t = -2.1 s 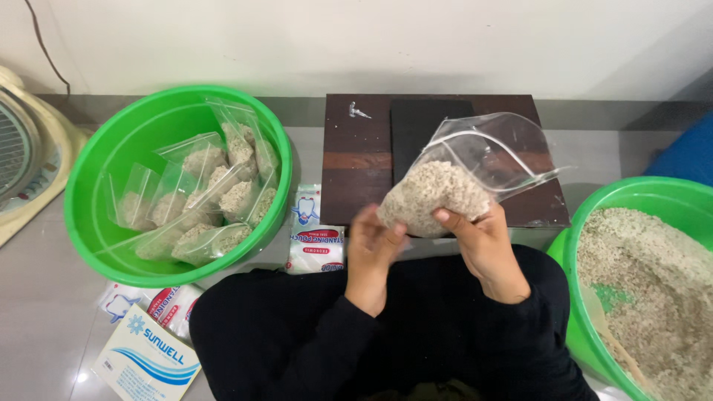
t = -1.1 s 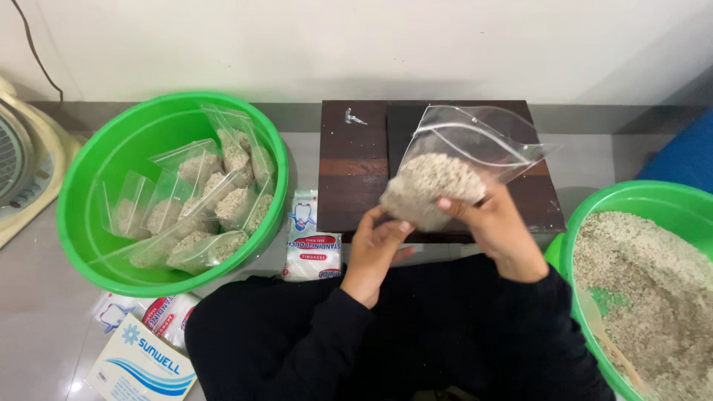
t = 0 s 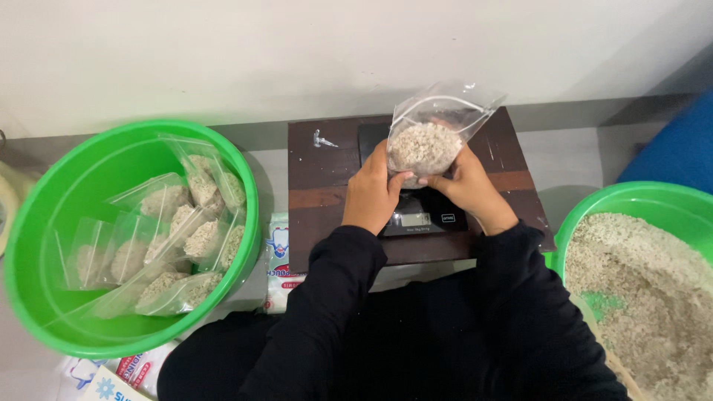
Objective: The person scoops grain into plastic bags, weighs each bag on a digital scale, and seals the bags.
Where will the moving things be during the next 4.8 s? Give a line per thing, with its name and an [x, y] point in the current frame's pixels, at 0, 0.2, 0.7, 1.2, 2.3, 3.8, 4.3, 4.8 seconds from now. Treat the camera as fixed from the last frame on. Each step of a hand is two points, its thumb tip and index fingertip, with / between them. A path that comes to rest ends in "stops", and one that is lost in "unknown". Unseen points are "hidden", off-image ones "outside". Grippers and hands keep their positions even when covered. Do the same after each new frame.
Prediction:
clear zip bag of grain: [429, 139] [428, 134] [427, 152] [428, 160] [431, 150] [646, 270] [650, 290] [684, 289]
translucent plastic scoop: [596, 334] [596, 334] [596, 334] [596, 334] [596, 334] [607, 310] outside outside
left hand: [410, 172]/[389, 140] [412, 164]/[391, 131] [418, 190]/[384, 119] [425, 193]/[392, 129] [417, 178]/[399, 137] [645, 311]/[648, 230] [629, 312]/[648, 259] [677, 325]/[676, 253]
right hand: [415, 181]/[435, 121] [419, 178]/[434, 127] [425, 189]/[443, 122] [430, 190]/[445, 132] [432, 174]/[441, 145] [631, 337]/[621, 324] outside outside

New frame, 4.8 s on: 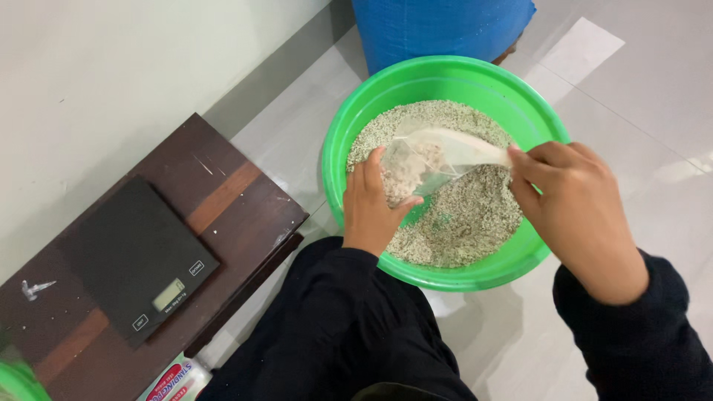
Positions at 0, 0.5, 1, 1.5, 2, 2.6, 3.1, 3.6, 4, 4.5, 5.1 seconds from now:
clear zip bag of grain: [408, 172] [388, 172] [399, 169] [422, 173] [417, 170] [385, 180] [233, 213] [103, 228] [113, 216] [127, 223] [123, 228]
translucent plastic scoop: [474, 153] [461, 167] [459, 172] [515, 129] [510, 128] [438, 206] stops
left hand: [424, 201]/[382, 148] [410, 195]/[361, 154] [413, 192]/[362, 138] [426, 203]/[403, 139] [434, 196]/[384, 142] [410, 211]/[332, 156] [244, 308]/[104, 249] [104, 292]/[56, 266] [109, 269]/[71, 246] [132, 273]/[77, 247] [129, 281]/[66, 257]
right hand: [507, 160]/[513, 173] [481, 176]/[483, 176] [477, 175]/[479, 180] [552, 149]/[545, 148] [546, 155]/[547, 148] [436, 233]/[431, 187] [301, 246]/[288, 199] [166, 263]/[123, 214] [169, 244]/[130, 201] [166, 255]/[131, 212] [171, 259]/[126, 194]

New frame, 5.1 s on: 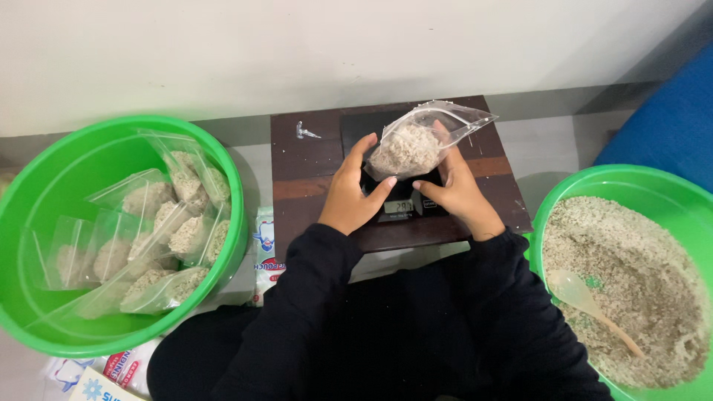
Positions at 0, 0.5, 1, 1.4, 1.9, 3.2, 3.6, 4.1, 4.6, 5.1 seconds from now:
clear zip bag of grain: [414, 144] [414, 144] [414, 144] [412, 142] [540, 179] [620, 239] [618, 236] [658, 261] [657, 271] [694, 266]
translucent plastic scoop: [588, 305] [588, 305] [588, 305] [588, 305] [588, 305] [591, 284] [599, 278] outside outside [612, 309]
left hand: [392, 181]/[372, 134] [380, 182]/[360, 140] [378, 186]/[359, 143] [403, 188]/[376, 140] [559, 225]/[519, 139] [579, 270]/[622, 193] [578, 268]/[618, 190] [614, 289]/[663, 221] [635, 302]/[651, 232] [685, 311]/[670, 230]
right hand: [412, 187]/[433, 122] [431, 184]/[444, 123] [431, 185]/[443, 128] [413, 176]/[426, 128] [569, 237]/[573, 197] [604, 300]/[607, 307] [610, 294]/[607, 298] outside outside [635, 323]/[663, 301]

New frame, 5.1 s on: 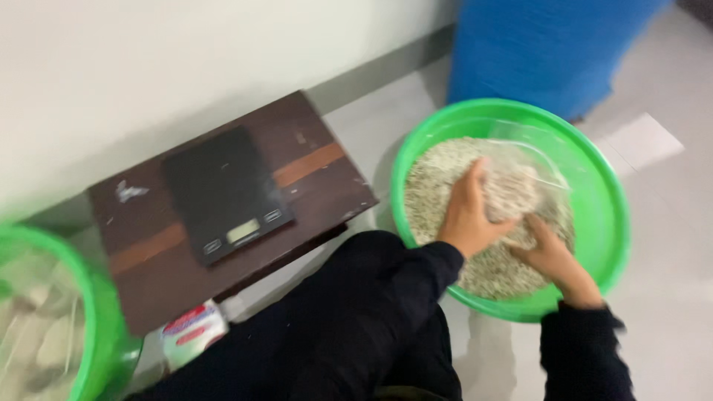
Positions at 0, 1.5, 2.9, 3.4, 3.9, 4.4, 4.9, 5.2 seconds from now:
clear zip bag of grain: [513, 184] [223, 141] [228, 150] [201, 152] [224, 282] [238, 355] [257, 373] [242, 391]
left hand: [518, 224]/[483, 159] [234, 181]/[184, 143] [218, 198]/[163, 161] [160, 161]/[160, 147] [154, 292]/[167, 274] [188, 368]/[176, 356] outside/[163, 376] [219, 392]/[208, 387]
right hand: [509, 243]/[528, 214] [240, 183]/[233, 134] [250, 188]/[243, 126] [213, 158]/[206, 126] [263, 226]/[251, 216] [274, 303]/[273, 302] [274, 334]/[275, 328] [249, 366]/[250, 365]

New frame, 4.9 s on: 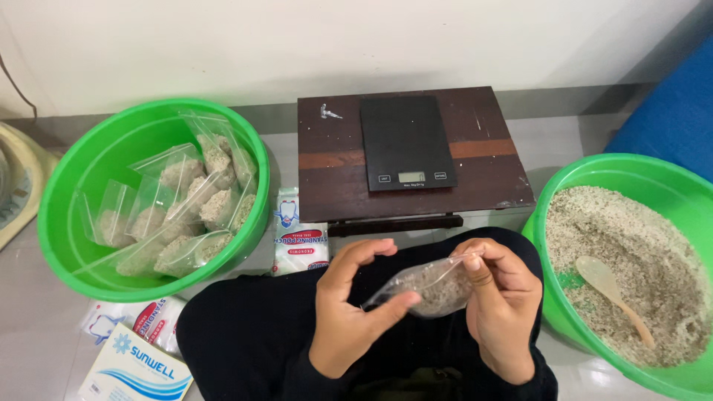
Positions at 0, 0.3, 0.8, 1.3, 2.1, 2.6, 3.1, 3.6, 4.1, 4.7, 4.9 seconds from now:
clear zip bag of grain: [430, 287] [422, 294] [423, 296] [421, 291] [417, 282] [421, 286] [422, 284] [427, 278] [414, 276] [260, 241] [176, 181]
left hand: [417, 295]/[392, 246] [419, 282]/[415, 273] [415, 279]/[418, 288] [406, 275]/[405, 290] [407, 283]/[410, 281] [398, 278]/[401, 281] [398, 270]/[397, 273] [391, 259]/[393, 259] [373, 257]/[377, 256] [198, 226]/[198, 219] [88, 223]/[97, 213]
right hand: [469, 258]/[469, 255] [430, 277]/[429, 278] [428, 282]/[428, 281] [436, 272]/[437, 277] [428, 281]/[425, 276] [440, 274]/[440, 271] [452, 271]/[452, 269] [466, 261]/[465, 257] [465, 255]/[461, 249] [311, 207]/[311, 198] [202, 136]/[205, 135]

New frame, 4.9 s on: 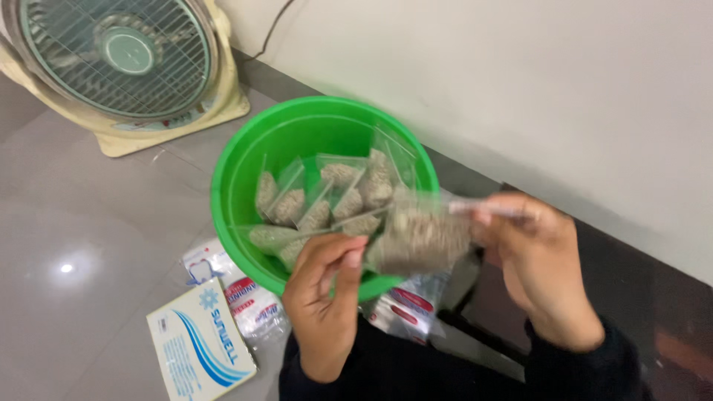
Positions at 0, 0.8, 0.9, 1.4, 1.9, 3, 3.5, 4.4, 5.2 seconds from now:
clear zip bag of grain: [421, 236] [332, 142] [333, 149] [338, 144] stops
printed pack of standing pouches: [408, 303] [408, 303] [408, 303] [408, 303] [408, 303] [405, 285] [413, 306] [416, 308] [418, 333]
empty clear zip bag: hidden hidden hidden hidden hidden hidden hidden [380, 323] [415, 371]
left hand: [355, 252]/[365, 243] [303, 273]/[308, 269] [293, 281]/[299, 275] [354, 235]/[361, 229] [414, 323]/[421, 316] [408, 378]/[410, 371] [394, 334]/[396, 325] [384, 333]/[390, 328] [409, 359]/[408, 353]
right hand: [479, 214]/[481, 213] [338, 130]/[339, 130] [343, 139]/[345, 138] [360, 137]/[355, 134] [418, 293]/[416, 280] [391, 328]/[390, 326] [403, 322]/[403, 324] [407, 319]/[411, 322] [426, 340]/[410, 338]

